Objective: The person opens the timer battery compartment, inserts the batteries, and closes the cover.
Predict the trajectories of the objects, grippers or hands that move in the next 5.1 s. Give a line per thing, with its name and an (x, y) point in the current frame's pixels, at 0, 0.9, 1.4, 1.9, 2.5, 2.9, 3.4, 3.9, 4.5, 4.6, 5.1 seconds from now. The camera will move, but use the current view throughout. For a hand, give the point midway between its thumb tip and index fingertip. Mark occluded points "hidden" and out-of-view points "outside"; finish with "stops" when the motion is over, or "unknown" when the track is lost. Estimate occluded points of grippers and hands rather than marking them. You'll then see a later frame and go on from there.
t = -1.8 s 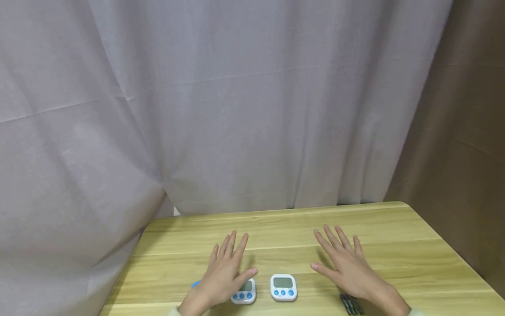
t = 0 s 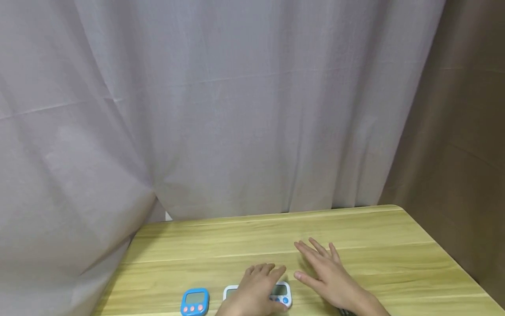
white digital timer: (282, 293) (282, 293) (285, 298) (285, 294) (283, 278) (283, 271) (284, 265) (285, 264) (288, 264) stops
left hand: (295, 287) (299, 298) (297, 298) (299, 295) (297, 277) (297, 267) (299, 263) (300, 263) (302, 265) (302, 264) (301, 260)

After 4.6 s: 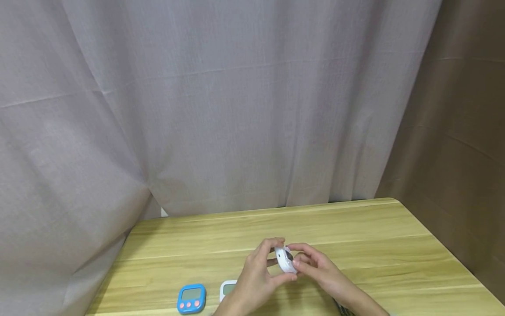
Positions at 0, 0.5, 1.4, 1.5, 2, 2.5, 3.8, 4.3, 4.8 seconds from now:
white digital timer: (286, 260) (287, 257) (287, 256) (288, 255) (289, 254) (291, 255) (285, 250) (279, 245) (278, 244)
white battery cover: hidden (287, 267) (292, 266) (292, 265) (292, 265) (294, 266) (294, 264) (298, 259) (297, 272)
left hand: (298, 259) (298, 255) (291, 250) (290, 249) (291, 249) (292, 250) (288, 245) (281, 241) (280, 240)
right hand: (298, 254) (300, 252) (302, 250) (303, 249) (304, 248) (299, 250) (302, 250) (305, 251) (308, 270)

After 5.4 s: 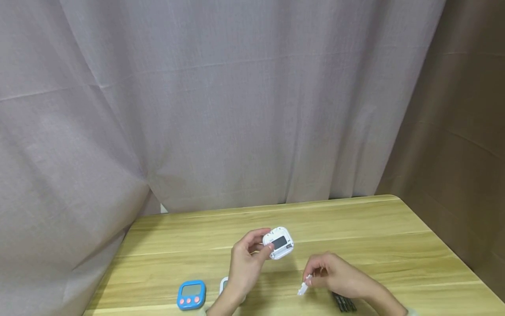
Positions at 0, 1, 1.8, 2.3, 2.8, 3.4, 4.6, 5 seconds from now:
white battery cover: (305, 285) (307, 308) (307, 315) outside outside outside hidden hidden
dark blue AAA battery: (339, 303) (339, 303) (339, 303) (339, 303) (339, 303) (339, 303) (326, 281) (323, 271)
right hand: (314, 281) (314, 302) (317, 311) (328, 299) (339, 298) (342, 300) (334, 282) (331, 273)

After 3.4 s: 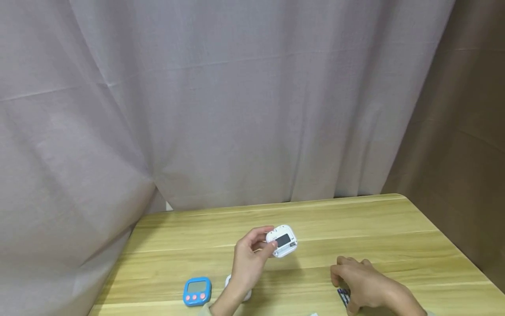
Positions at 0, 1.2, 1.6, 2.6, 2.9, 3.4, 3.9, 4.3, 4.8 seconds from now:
white digital timer: (282, 241) (281, 241) (282, 242) (286, 245) (288, 246) (290, 249) stops
dark blue AAA battery: (342, 297) (332, 280) (329, 269) (307, 253) (301, 256) (294, 261) stops
left hand: (284, 236) (284, 236) (285, 236) (289, 239) (291, 241) (294, 244) (295, 244) stops
right hand: (348, 298) (340, 281) (337, 272) (316, 252) (309, 256) (304, 261) stops

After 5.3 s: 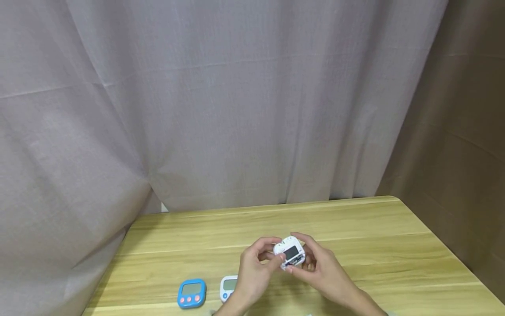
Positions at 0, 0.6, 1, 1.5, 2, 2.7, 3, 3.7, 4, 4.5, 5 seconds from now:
right hand: (296, 250) (296, 250) (296, 250) (297, 247) (298, 248) (299, 280) (308, 304) (315, 315) stops

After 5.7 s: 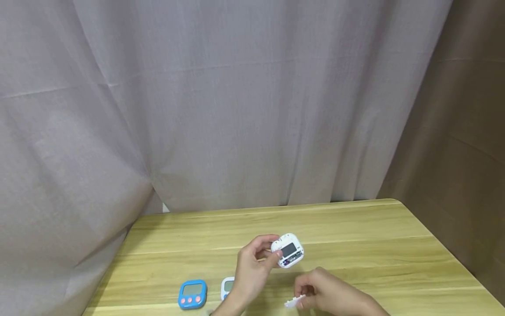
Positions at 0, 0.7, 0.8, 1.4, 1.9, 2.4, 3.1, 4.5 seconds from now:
white battery cover: (294, 301) (293, 278) (293, 276) (298, 264) stops
right hand: (305, 303) (306, 278) (307, 276) (311, 260) (310, 260) (309, 258) (305, 251) (302, 249)

